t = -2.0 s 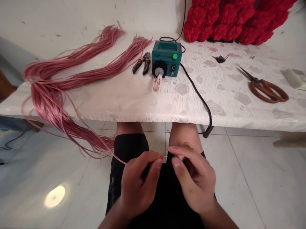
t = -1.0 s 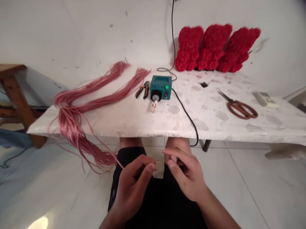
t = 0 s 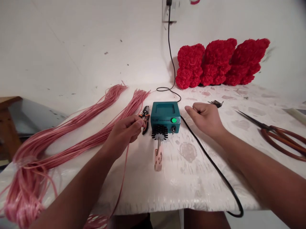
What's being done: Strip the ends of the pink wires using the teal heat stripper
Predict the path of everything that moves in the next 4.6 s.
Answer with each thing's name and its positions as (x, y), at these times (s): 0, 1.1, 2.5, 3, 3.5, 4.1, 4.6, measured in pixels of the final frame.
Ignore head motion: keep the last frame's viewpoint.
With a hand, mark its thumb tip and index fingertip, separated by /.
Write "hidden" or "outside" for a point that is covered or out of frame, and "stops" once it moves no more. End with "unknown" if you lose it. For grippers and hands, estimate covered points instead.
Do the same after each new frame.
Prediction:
single pink wire: (124, 172) (150, 206) outside outside outside outside outside
left hand: (145, 121)/(141, 130) (143, 218)/(151, 221) outside outside outside outside outside
right hand: (187, 108)/(203, 117) (189, 118)/(205, 125) outside outside outside outside outside

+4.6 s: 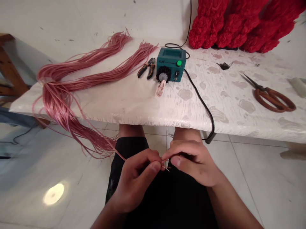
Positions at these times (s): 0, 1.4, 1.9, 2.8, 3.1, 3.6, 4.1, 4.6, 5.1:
single pink wire: (121, 156) (123, 161) (124, 164) (122, 163) (124, 164) (119, 163) (121, 164) (122, 163) (118, 159)
left hand: (159, 162)/(161, 173) (164, 164)/(163, 178) (166, 163)/(161, 178) (159, 159)/(165, 166) (162, 162)/(167, 167) (154, 160)/(160, 163) (156, 161)/(163, 161) (156, 160)/(164, 162) (152, 154)/(157, 166)
right hand: (170, 160)/(160, 160) (173, 167)/(168, 166) (168, 169)/(166, 170) (184, 160)/(178, 161) (179, 155)/(173, 156) (161, 166)/(160, 163) (163, 161)/(160, 159) (166, 159)/(164, 160) (166, 163)/(163, 164)

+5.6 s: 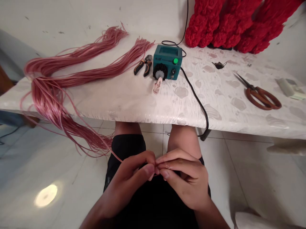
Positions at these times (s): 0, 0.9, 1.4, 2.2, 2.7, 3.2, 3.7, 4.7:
single pink wire: (118, 158) (119, 157) (124, 159) (133, 170) (117, 156) (119, 156) (118, 152) (118, 160)
left hand: (156, 163)/(152, 181) (157, 162)/(155, 180) (157, 159)/(159, 174) (83, 128)/(101, 133) (154, 145)/(159, 159) (160, 155)/(157, 172) (156, 160)/(154, 175) (157, 164)/(157, 180)
right hand: (161, 170)/(156, 170) (165, 169)/(160, 167) (167, 166)/(166, 165) (163, 174)/(162, 176) (159, 176)/(157, 181) (145, 193)/(146, 210) (161, 192)/(155, 191) (168, 167)/(166, 173)

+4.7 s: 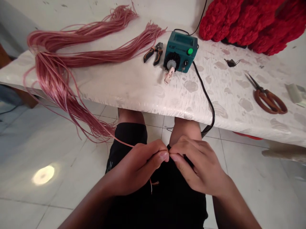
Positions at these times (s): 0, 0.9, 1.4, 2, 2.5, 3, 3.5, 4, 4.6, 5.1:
single pink wire: (125, 144) (118, 125) (121, 101) (127, 100) (130, 99) (130, 100) (122, 103) (129, 110) (127, 123) (128, 124)
left hand: (163, 151)/(162, 166) (154, 128)/(157, 139) (150, 87)/(154, 93) (156, 90)/(159, 93) (159, 88)/(161, 91) (159, 88)/(160, 93) (155, 99)/(158, 103) (158, 117)/(159, 124) (160, 137)/(164, 145) (158, 138)/(160, 146)
right hand: (174, 155)/(172, 160) (174, 126)/(170, 125) (173, 69)/(166, 69) (170, 70)/(164, 74) (169, 71)/(166, 75) (169, 72)/(165, 76) (175, 79)/(165, 69) (167, 117)/(164, 117) (159, 131)/(168, 143) (163, 132)/(172, 141)

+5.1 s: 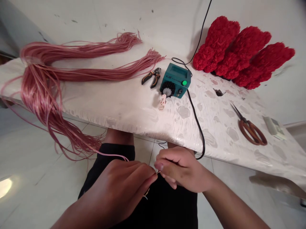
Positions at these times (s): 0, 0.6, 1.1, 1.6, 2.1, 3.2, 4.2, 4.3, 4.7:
single pink wire: (117, 155) (111, 135) (118, 128) (123, 127) (124, 127) (123, 129) (124, 128) (123, 129) (121, 134)
left hand: (148, 174)/(150, 183) (148, 128)/(151, 133) (151, 119)/(153, 124) (155, 116)/(158, 119) (156, 114)/(157, 118) (155, 113)/(157, 117) (155, 112)/(155, 118) (155, 112)/(155, 119) (156, 117)/(156, 126)
right hand: (155, 167)/(164, 178) (169, 106)/(164, 100) (166, 97)/(161, 98) (166, 98)/(162, 101) (165, 99)/(162, 101) (164, 100)/(160, 99) (184, 78)/(183, 74) (182, 77)/(180, 77) (182, 79)/(179, 78)

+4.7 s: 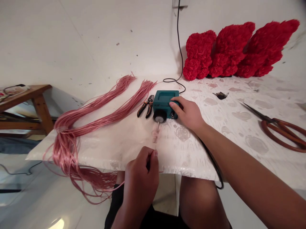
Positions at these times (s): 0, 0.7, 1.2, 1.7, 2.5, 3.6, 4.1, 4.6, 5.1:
single pink wire: (120, 185) (111, 215) outside outside outside outside outside outside (159, 221)
left hand: (153, 154)/(155, 162) (154, 221)/outside outside outside outside outside outside outside (154, 227)/outside
right hand: (171, 104)/(170, 102) (155, 225)/(158, 225) outside outside outside outside outside outside outside

